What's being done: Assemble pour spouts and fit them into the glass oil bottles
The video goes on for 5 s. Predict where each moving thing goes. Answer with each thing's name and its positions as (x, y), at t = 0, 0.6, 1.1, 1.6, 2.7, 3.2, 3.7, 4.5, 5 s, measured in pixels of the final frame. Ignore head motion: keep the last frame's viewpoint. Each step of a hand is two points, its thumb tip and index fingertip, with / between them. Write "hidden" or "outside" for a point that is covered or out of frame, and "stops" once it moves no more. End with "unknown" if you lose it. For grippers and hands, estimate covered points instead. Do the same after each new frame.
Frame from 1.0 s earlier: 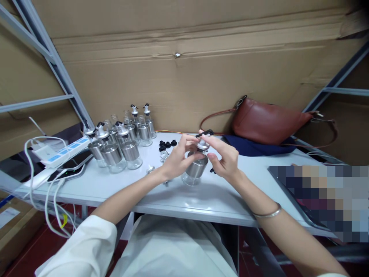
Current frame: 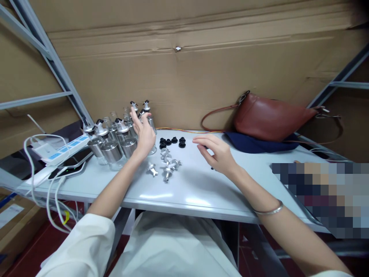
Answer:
silver pour spout body: hidden hidden (165, 151) (192, 156) (199, 157) stops
small black spout cap: hidden hidden hidden hidden (215, 165) (213, 164) (210, 161) (204, 153) (204, 153)
left hand: (151, 129)/(154, 116) (163, 151)/(168, 149) (163, 154)/(166, 150) (190, 163)/(191, 156) (197, 167)/(202, 163) stops
right hand: (199, 147)/(191, 145) (197, 147)/(191, 149) (198, 147)/(192, 149) (200, 140)/(199, 144) (217, 161)/(218, 163) (215, 161)/(213, 164) (213, 161)/(210, 161) (204, 157)/(208, 155) (202, 155)/(208, 155)

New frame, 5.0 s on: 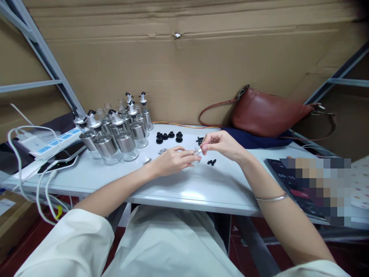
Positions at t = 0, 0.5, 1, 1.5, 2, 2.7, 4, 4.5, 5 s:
silver pour spout body: (198, 152) (197, 152) (198, 152) (198, 152) (199, 152) (199, 152) (194, 143) (197, 143) (192, 143)
small black spout cap: (201, 148) (200, 147) (203, 147) (204, 147) (204, 149) (204, 151) (204, 140) (205, 141) (205, 143)
black ribbed spout stopper: (160, 141) (160, 141) (160, 141) (160, 141) (160, 141) (160, 141) (160, 139) (179, 137) (184, 142)
left hand: (193, 164)/(199, 160) (193, 164)/(199, 160) (194, 165)/(200, 158) (195, 166)/(200, 159) (196, 167)/(200, 160) (193, 166)/(200, 161) (159, 134)/(161, 136) (175, 134)/(176, 139) (182, 137)/(180, 142)
right hand: (200, 150)/(205, 149) (199, 148)/(202, 151) (204, 148)/(191, 147) (204, 148)/(193, 152) (204, 150)/(194, 153) (204, 150)/(195, 153) (204, 141)/(197, 139) (206, 143)/(205, 140) (203, 145)/(201, 145)

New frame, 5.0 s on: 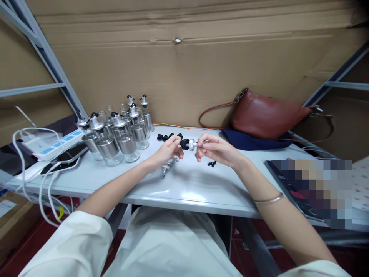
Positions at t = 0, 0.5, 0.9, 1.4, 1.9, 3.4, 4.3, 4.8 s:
black ribbed spout stopper: (184, 144) (186, 144) (189, 142) (188, 141) (190, 144) (189, 142) (188, 150) (188, 151)
left hand: (182, 139)/(180, 144) (185, 139)/(180, 144) (188, 145)/(182, 141) (187, 145)/(182, 142) (189, 146)/(181, 145) (187, 144)/(183, 139) (189, 155)/(184, 149) (186, 158)/(183, 150)
right hand: (203, 147)/(201, 147) (203, 142)/(202, 143) (204, 138)/(202, 140) (203, 139)/(201, 140) (201, 140)/(199, 142) (191, 144)/(187, 139) (190, 155)/(190, 150) (191, 156)/(190, 151)

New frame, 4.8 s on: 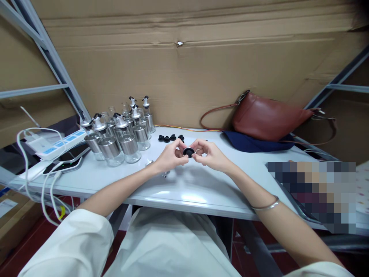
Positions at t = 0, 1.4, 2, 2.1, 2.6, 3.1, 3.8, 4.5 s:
silver pour spout body: (189, 150) (190, 143) (190, 143) (191, 143) (190, 144) (193, 149) (194, 150) (195, 152)
black ribbed spout stopper: (189, 152) (190, 148) (190, 148) (191, 148) (189, 148) (193, 156) (192, 157) (193, 160)
left hand: (187, 159)/(184, 151) (191, 153)/(192, 142) (191, 153)/(195, 142) (191, 153)/(195, 142) (190, 153)/(194, 144) (194, 162)/(199, 153) (191, 160)/(198, 153) (192, 163)/(199, 157)
right hand: (192, 157)/(191, 152) (191, 152)/(196, 147) (192, 153)/(197, 148) (192, 153)/(197, 149) (195, 150)/(193, 144) (195, 143)/(196, 150) (212, 147)/(202, 144) (210, 150)/(201, 147)

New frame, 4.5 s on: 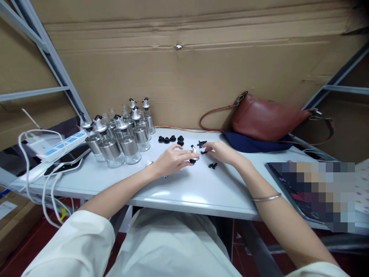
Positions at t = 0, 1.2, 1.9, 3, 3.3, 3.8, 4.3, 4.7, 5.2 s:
silver pour spout body: (194, 152) (194, 150) (193, 147) (193, 143) (193, 143) (191, 141) (190, 142) (189, 143) (190, 139)
small black spout cap: (192, 146) (190, 143) (189, 140) (190, 137) (190, 137) (188, 135) (188, 136) (187, 137) (187, 133)
black ribbed spout stopper: (193, 161) (192, 159) (191, 156) (190, 152) (191, 153) (190, 151) (189, 151) (189, 151) (190, 146)
black spout lever: (204, 152) (194, 143) (194, 141) (194, 138) (194, 138) (192, 136) stops
left hand: (192, 164)/(198, 157) (192, 164)/(198, 155) (192, 161)/(196, 152) (190, 155)/(196, 148) (190, 155)/(197, 148) (189, 154)/(196, 146) (188, 155)/(195, 145) (188, 156)/(194, 146) (190, 152)/(188, 143)
right hand: (209, 151)/(201, 148) (199, 145)/(196, 146) (200, 143)/(197, 144) (200, 142)/(197, 142) (200, 142)/(198, 142) (194, 147)/(193, 137) (191, 151)/(189, 136) (190, 150)/(189, 140) (194, 143)/(196, 140)

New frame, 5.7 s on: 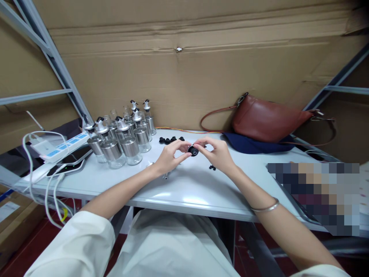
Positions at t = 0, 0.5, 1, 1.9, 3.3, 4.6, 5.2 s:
silver pour spout body: (193, 147) (189, 144) (190, 144) (192, 138) (216, 128) (210, 139) (204, 136)
small black spout cap: hidden hidden hidden (188, 133) (211, 120) (212, 129) (203, 126)
black ribbed spout stopper: (194, 151) (190, 146) (191, 147) (194, 144) (216, 135) (202, 146) (200, 146)
black spout lever: hidden hidden hidden (191, 133) (214, 121) (215, 130) (207, 129)
glass oil bottle with steel sleeve: hidden hidden hidden hidden (159, 108) (195, 171) (194, 170)
left hand: (191, 154)/(191, 146) (188, 150)/(186, 144) (190, 154)/(190, 146) (183, 142)/(185, 138) (150, 50)/(144, 27) (208, 163)/(207, 139) (206, 161)/(196, 142)
right hand: (195, 145)/(195, 148) (195, 147)/(192, 142) (192, 154)/(193, 145) (193, 149)/(189, 140) (212, 135)/(213, 130) (203, 160)/(204, 140) (200, 157)/(200, 140)

